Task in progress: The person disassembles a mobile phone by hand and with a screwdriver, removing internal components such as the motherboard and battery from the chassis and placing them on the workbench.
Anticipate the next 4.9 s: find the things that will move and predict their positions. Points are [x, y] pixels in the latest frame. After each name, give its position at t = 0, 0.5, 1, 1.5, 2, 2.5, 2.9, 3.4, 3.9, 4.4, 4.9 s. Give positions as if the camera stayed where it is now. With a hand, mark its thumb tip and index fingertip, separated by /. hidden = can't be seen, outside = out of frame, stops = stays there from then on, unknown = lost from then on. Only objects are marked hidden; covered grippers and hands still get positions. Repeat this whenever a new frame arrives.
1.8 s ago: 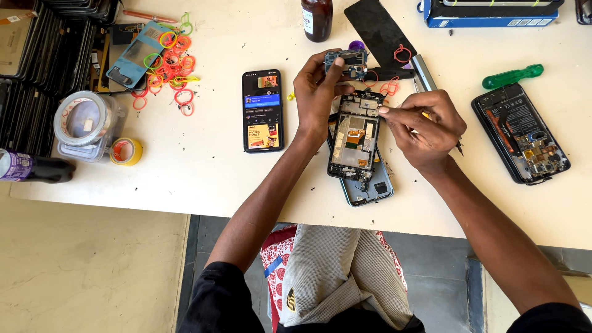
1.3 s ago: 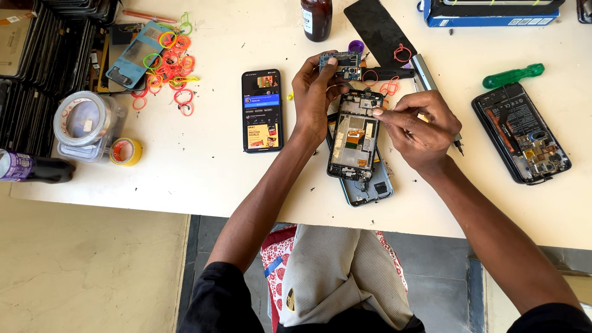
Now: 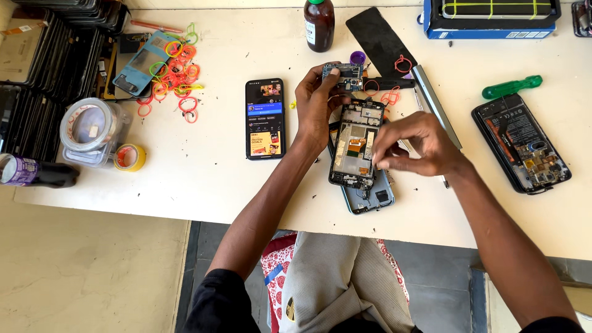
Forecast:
blue phone motherboard: [343, 77] [347, 75] [366, 82] [377, 86] [376, 87] [377, 89] [378, 88] [376, 88] [375, 85] [372, 84] [371, 84]
left hand: [335, 72]/[339, 70] [338, 72]/[343, 71] [365, 84]/[365, 72] [378, 91]/[375, 79] [378, 91]/[375, 83] [377, 93]/[374, 82] [377, 94]/[375, 83] [377, 92]/[374, 83] [374, 88]/[372, 85] [369, 85]/[367, 83] [361, 76]/[365, 83]
right hand: [382, 164]/[382, 161] [396, 180]/[389, 182] [399, 98]/[401, 86] [389, 106]/[396, 97] [390, 104]/[395, 97] [390, 105]/[398, 99] [389, 105]/[397, 99] [390, 105]/[397, 100] [389, 102]/[395, 96] [400, 98]/[406, 91] [394, 104]/[400, 98]

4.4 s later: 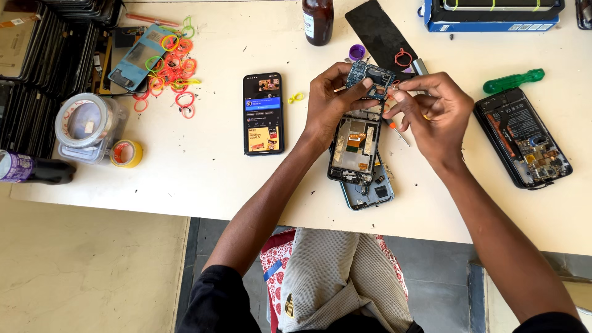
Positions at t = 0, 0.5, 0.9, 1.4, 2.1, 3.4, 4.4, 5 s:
blue phone motherboard: [371, 80] [369, 80] [369, 79] [368, 79] [368, 79] [361, 70] [399, 74] [387, 85]
left hand: [368, 81]/[366, 79] [359, 72]/[363, 79] [358, 70]/[361, 78] [358, 71]/[361, 77] [359, 71]/[361, 78] [350, 68]/[359, 66] [365, 93]/[350, 80] [361, 88]/[359, 84]
right hand: [399, 94]/[405, 87] [393, 101]/[399, 94] [392, 98]/[396, 91] [392, 103]/[394, 87] [390, 103]/[392, 87] [387, 159]/[382, 160] [407, 83]/[404, 80] [399, 93]/[394, 85]

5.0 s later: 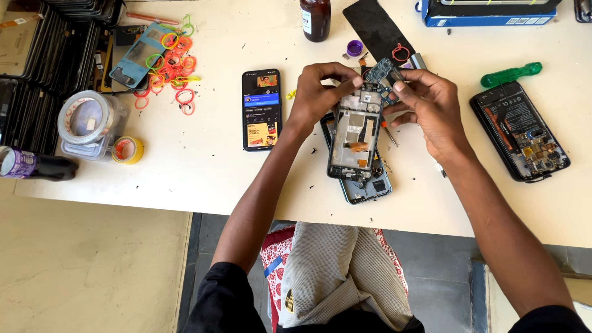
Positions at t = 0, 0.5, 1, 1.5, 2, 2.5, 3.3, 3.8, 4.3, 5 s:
blue phone motherboard: [385, 79] [377, 101] [356, 158] [359, 164] stops
black phone screen and frame assembly: [356, 130] [320, 94] [325, 97] [330, 100] [343, 99] [358, 65] [349, 68] [336, 87] [340, 105] [336, 98]
black card with yellow ESD logo: [378, 33] [378, 33] [378, 33] [378, 33] [378, 33] [378, 33] [378, 33] [378, 33] [350, 27] [368, 28]
left hand: [360, 82]/[358, 78] [311, 44]/[326, 52] [311, 42]/[325, 45] [312, 43]/[332, 43] [304, 42]/[351, 40] [327, 57]/[378, 57] [344, 65]/[342, 37] [346, 75]/[365, 54] [341, 70]/[375, 73] [328, 60]/[354, 35]
right hand: [397, 86]/[393, 79] [392, 100]/[386, 94] [367, 150]/[364, 141] [367, 132]/[363, 125] [371, 126]/[364, 106] [386, 95]/[392, 79] [410, 73]/[407, 62] [401, 87]/[401, 76] [382, 53]/[375, 29] [377, 66]/[385, 16]

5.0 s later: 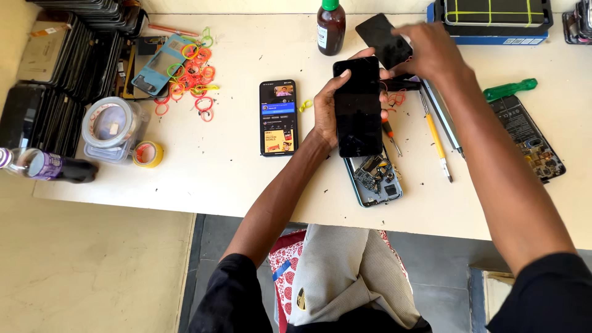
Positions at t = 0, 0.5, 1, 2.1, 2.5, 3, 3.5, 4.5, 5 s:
black phone screen and frame assembly: [358, 107] [355, 102] [358, 112] [358, 125] [356, 125] [357, 124] [357, 122] [368, 123] [368, 124]
black card with yellow ESD logo: [388, 44] [388, 48] [434, 23] [522, 36] [524, 25] [512, 15] [500, 14] [508, 11] [505, 19]
left hand: [347, 72]/[371, 49] [342, 69]/[362, 44] [329, 60]/[379, 54] [362, 68]/[392, 87] [363, 69]/[392, 86] [362, 68]/[396, 86] [355, 63]/[400, 84] [363, 67]/[402, 82] [377, 83]/[397, 79]
right hand: [388, 79]/[395, 32] [389, 78]/[392, 50] [419, 34]/[416, 33] [400, 90]/[426, 57] [399, 91]/[425, 60] [403, 90]/[424, 60] [405, 88]/[427, 58] [408, 84]/[428, 73] [403, 85]/[409, 86]

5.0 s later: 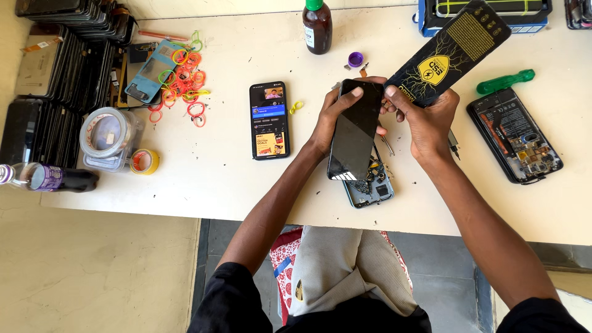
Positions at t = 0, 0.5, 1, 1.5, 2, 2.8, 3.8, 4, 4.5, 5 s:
black phone screen and frame assembly: [355, 130] [357, 131] [356, 129] [355, 129] [353, 127] [349, 123] [344, 118] stops
black card with yellow ESD logo: [447, 56] [444, 55] [435, 59] [431, 60] [427, 62] [418, 63] [404, 73] [402, 74] [398, 79] [395, 83]
left hand: [360, 90]/[383, 82] [356, 83]/[381, 83] [351, 80]/[377, 78] [347, 80]/[372, 74] [343, 78]/[369, 74] [333, 76]/[360, 69] [319, 72]/[352, 62] [318, 73]/[350, 63] stops
right hand: [388, 88]/[395, 89] [390, 91]/[395, 86] [386, 97]/[390, 90] [382, 99]/[387, 92] [379, 101]/[385, 96] [374, 108]/[382, 100] [373, 123]/[378, 98] [374, 124]/[378, 97] [374, 132]/[377, 94] [376, 136]/[379, 91]

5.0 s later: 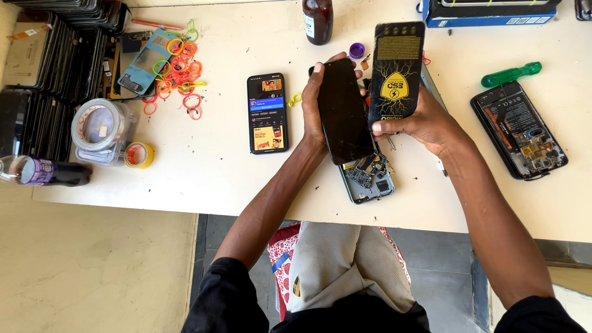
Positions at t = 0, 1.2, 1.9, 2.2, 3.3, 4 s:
black card with yellow ESD logo: [396, 76] [393, 83] [392, 87] [387, 75] [395, 52] [409, 43]
left hand: [314, 66]/[346, 57] [307, 67]/[336, 54] [304, 65]/[333, 51] [308, 64]/[323, 46] [325, 64]/[352, 50] [316, 61]/[368, 57]
right hand: [376, 131]/[380, 84] [384, 138]/[380, 100] [385, 136]/[381, 99] [383, 122]/[384, 100] [379, 105]/[381, 86] [379, 95]/[388, 89]

